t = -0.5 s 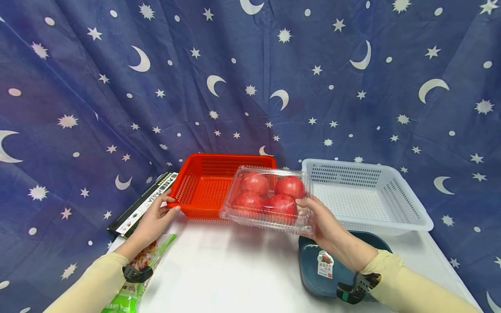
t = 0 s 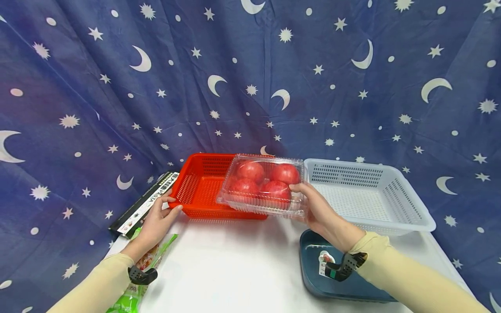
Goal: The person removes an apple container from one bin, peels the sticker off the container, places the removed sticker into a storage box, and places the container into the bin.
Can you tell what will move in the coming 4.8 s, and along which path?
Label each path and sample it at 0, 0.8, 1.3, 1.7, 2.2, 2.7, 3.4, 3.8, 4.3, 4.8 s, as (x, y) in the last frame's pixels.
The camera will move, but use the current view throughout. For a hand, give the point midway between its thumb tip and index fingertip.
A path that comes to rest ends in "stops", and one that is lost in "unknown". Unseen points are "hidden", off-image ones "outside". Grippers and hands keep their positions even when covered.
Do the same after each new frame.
clear plastic container of red apples: (263, 186) (252, 170) (248, 167) (243, 166) (236, 167) (233, 169) (229, 173) (228, 177) (227, 181) (224, 182)
right hand: (292, 183) (276, 169) (271, 166) (266, 165) (259, 165) (255, 166) (250, 169) (248, 171) (245, 175) (242, 176)

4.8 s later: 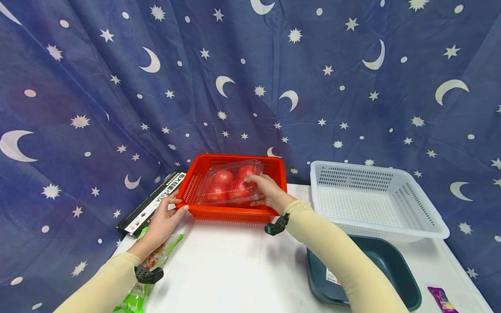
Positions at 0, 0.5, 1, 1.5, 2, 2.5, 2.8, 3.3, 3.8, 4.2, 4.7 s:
right hand: (249, 178) (248, 178) (249, 178) (250, 180) (253, 184) (256, 187) (256, 187) (257, 183) (260, 176) (269, 173) (277, 178)

